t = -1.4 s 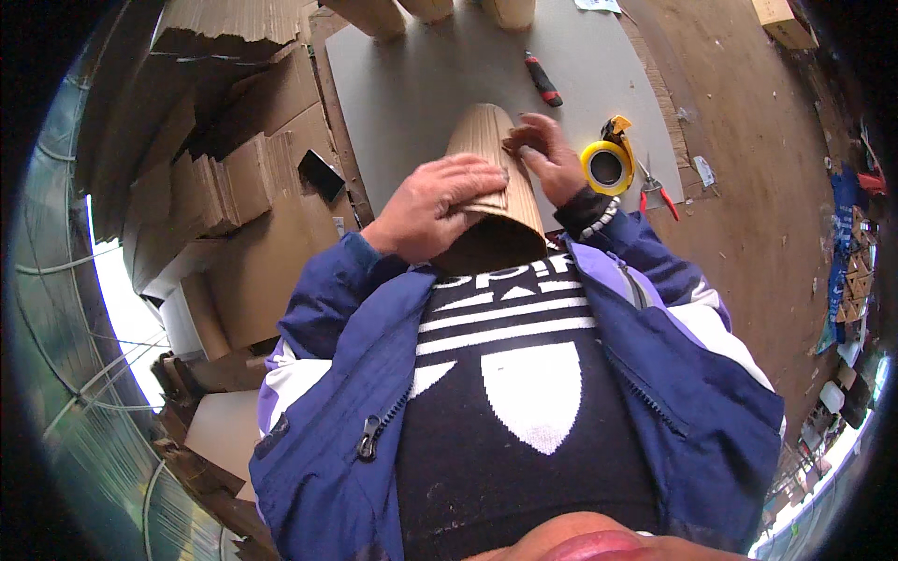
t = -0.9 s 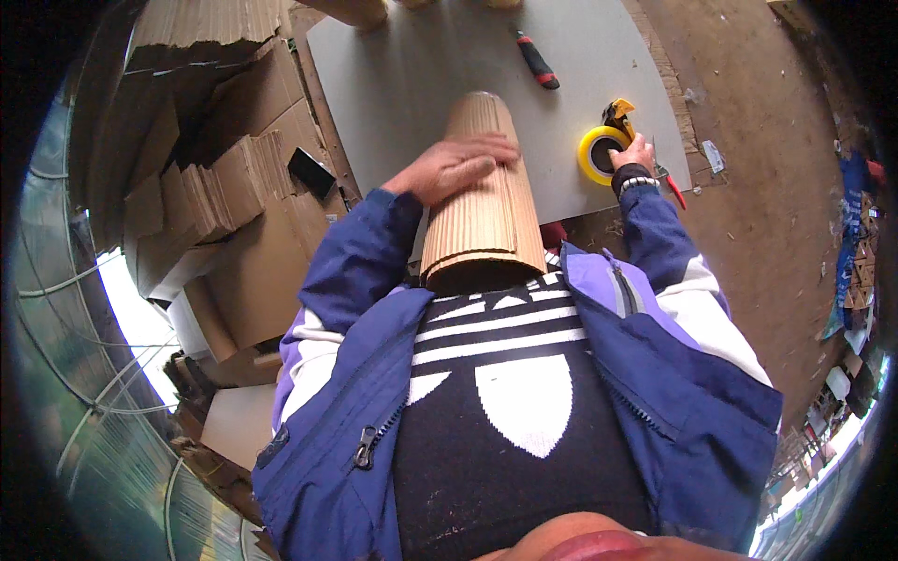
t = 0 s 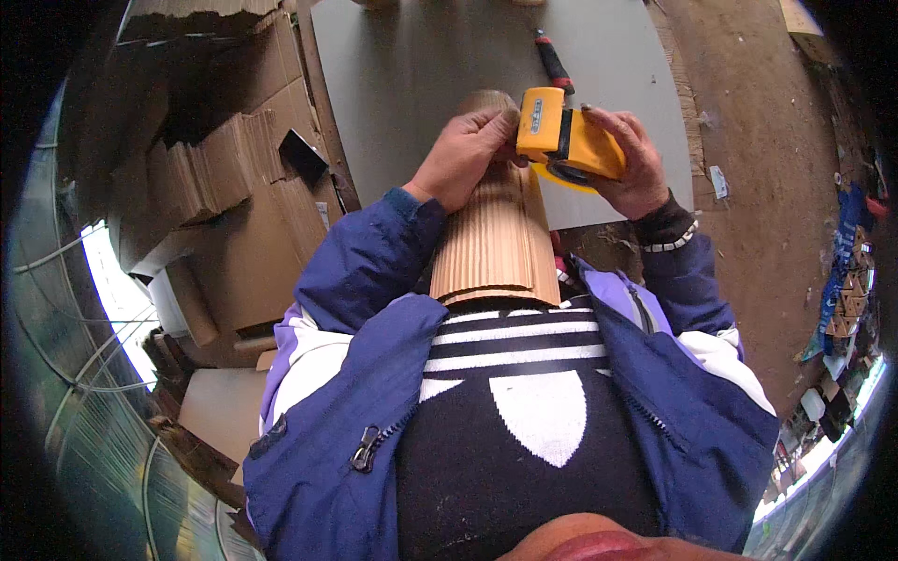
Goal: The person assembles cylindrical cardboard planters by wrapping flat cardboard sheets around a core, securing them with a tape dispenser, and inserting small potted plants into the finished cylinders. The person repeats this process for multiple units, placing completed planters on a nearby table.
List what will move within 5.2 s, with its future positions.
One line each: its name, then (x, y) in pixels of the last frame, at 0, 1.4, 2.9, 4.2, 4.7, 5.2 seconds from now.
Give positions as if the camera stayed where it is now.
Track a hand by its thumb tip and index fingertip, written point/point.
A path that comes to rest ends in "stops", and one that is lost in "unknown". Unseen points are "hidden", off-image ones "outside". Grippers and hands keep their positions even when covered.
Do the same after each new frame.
rolled cardboard cylinder: (494, 217) (475, 189) (377, 227) (356, 195) (357, 135) (353, 131)
yellow tape dispenser: (567, 137) (565, 198) (431, 205) (628, 118) (628, 123) (628, 86)
left hand: (506, 109)/(527, 128) (487, 276)/(518, 263) (361, 303)/(342, 264) (290, 197)/(309, 163) (279, 146)/(292, 125) (268, 144)/(287, 113)
right hand: (580, 166)/(587, 108) (588, 211)/(553, 156) (445, 203)/(397, 185) (635, 113)/(636, 105) (639, 112)/(657, 90) (516, 78)/(502, 44)

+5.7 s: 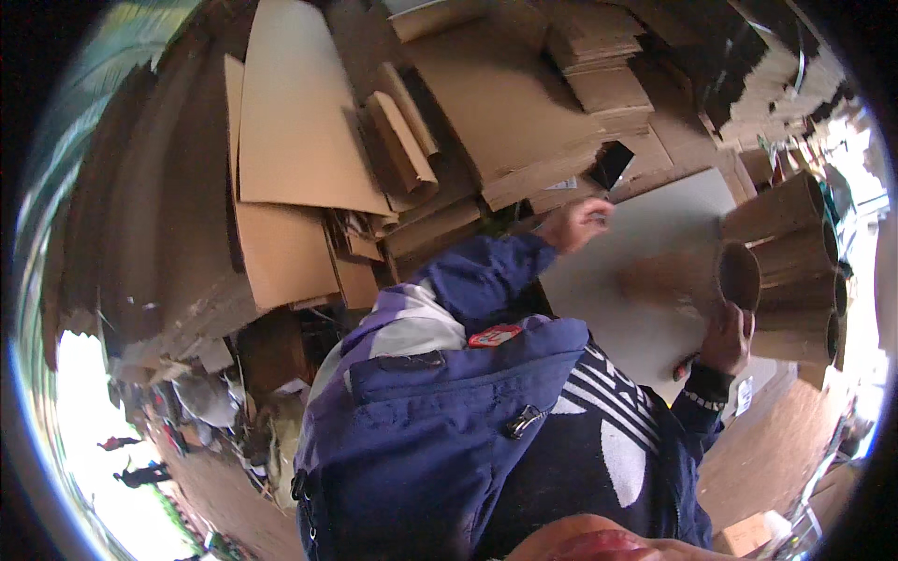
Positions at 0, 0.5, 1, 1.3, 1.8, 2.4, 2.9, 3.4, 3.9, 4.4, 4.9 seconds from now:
rolled cardboard cylinder: (690, 278) (689, 269) (692, 278) (690, 273) (714, 291) (752, 323) (681, 287) (662, 257) (589, 262) (546, 262) (560, 272)
curled corrugated cardboard sheet: (398, 143) (398, 143) (397, 125) (363, 67) (790, 304) (722, 359) (653, 245) (600, 277) (554, 250) (527, 260) (565, 275)
left hand: (602, 223)/(610, 211) (446, 186)/(435, 173) (365, 140)/(362, 128) (395, 128)/(384, 108) (671, 348)/(693, 351) (688, 281)/(702, 268) (587, 277)/(600, 279) (600, 278)/(588, 257) (502, 215)/(495, 216) (454, 240)/(449, 222) (514, 249)/(499, 240)
right hand: (717, 313)/(729, 302) (732, 286)/(747, 278) (735, 302)/(746, 298) (720, 289)/(731, 279) (714, 350)/(744, 334) (718, 389)/(724, 385) (658, 307)/(678, 286) (615, 334)/(614, 316) (594, 306)/(618, 273) (589, 302)/(599, 262) (607, 335)/(628, 295)

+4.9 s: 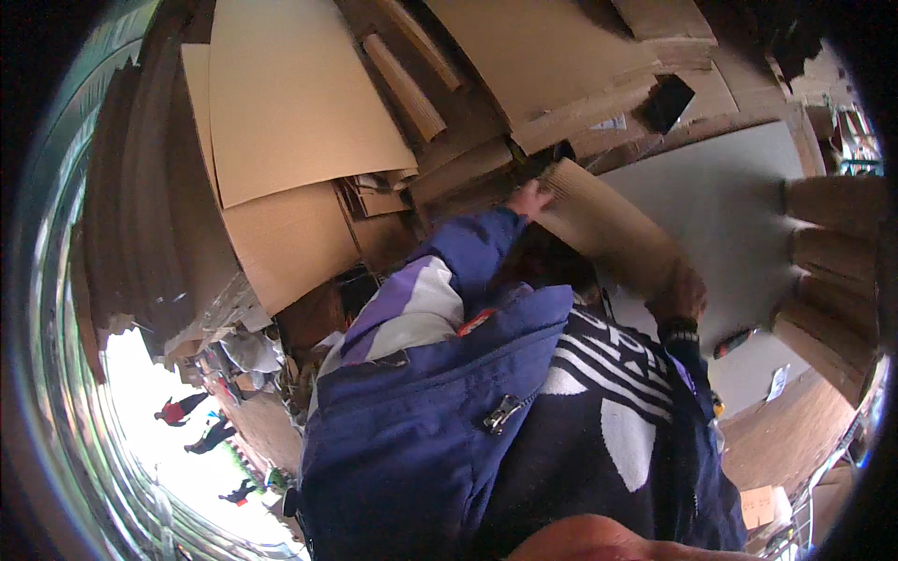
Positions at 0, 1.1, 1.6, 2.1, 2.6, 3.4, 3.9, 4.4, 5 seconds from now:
rolled cardboard cylinder: (606, 231) (595, 211) (595, 211) (595, 211) (595, 211) (620, 254) (632, 263) (707, 338) (723, 382)
curled corrugated cardboard sheet: (612, 227) (630, 80) (498, 16) (485, 41) stops
corrugated cardboard sheet with rolled edges: (414, 67) (422, 58) (401, 44) (542, 127) (668, 272) (621, 235) (628, 248) (746, 376) (749, 425)
left hand: (554, 194)/(537, 179) (456, 114)/(439, 117) (434, 140)/(410, 119) (471, 165)/(492, 153) (574, 259)/(595, 239) (554, 235)/(555, 225) (573, 224)/(578, 208) (679, 311)/(693, 302) (707, 385)/(719, 387)
right hand: (653, 300)/(681, 258) (728, 163)/(730, 151) (599, 43)/(604, 40) (648, 192)/(642, 145) (714, 363)/(719, 336) (661, 240)/(669, 237) (667, 282)/(672, 251) (717, 362)/(731, 345) (717, 373)/(735, 359)

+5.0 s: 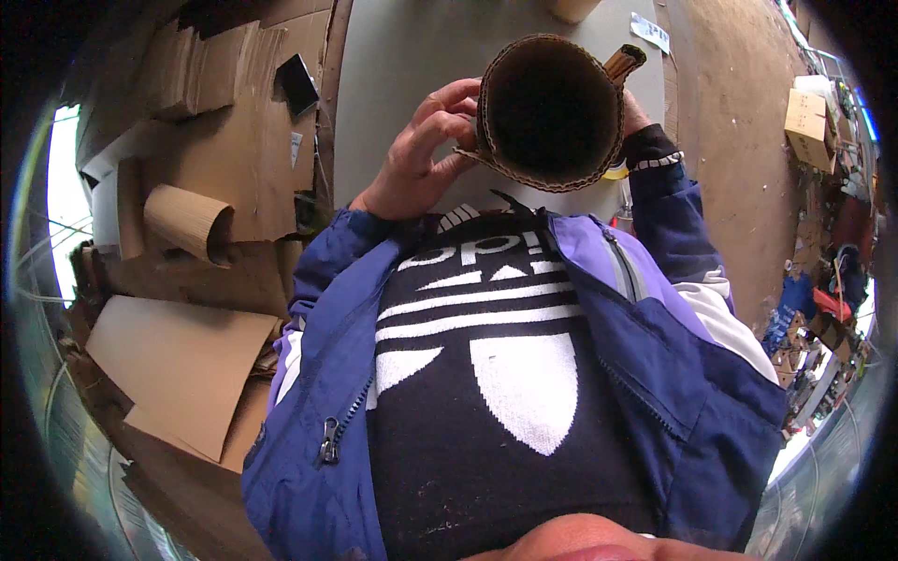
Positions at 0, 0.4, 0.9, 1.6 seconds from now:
rolled cardboard cylinder: (550, 112) (551, 108) (499, 123) (424, 150)
corrugated cardboard sheet with rolled edges: (617, 87) (619, 85) (577, 95) (420, 127)
left hand: (486, 153)/(480, 140) (498, 144)/(499, 128) (457, 154)/(451, 141) (343, 189)/(340, 173)
right hand: (571, 111)/(567, 83) (577, 114)/(576, 83) (562, 118)/(554, 86) (485, 112)/(472, 82)

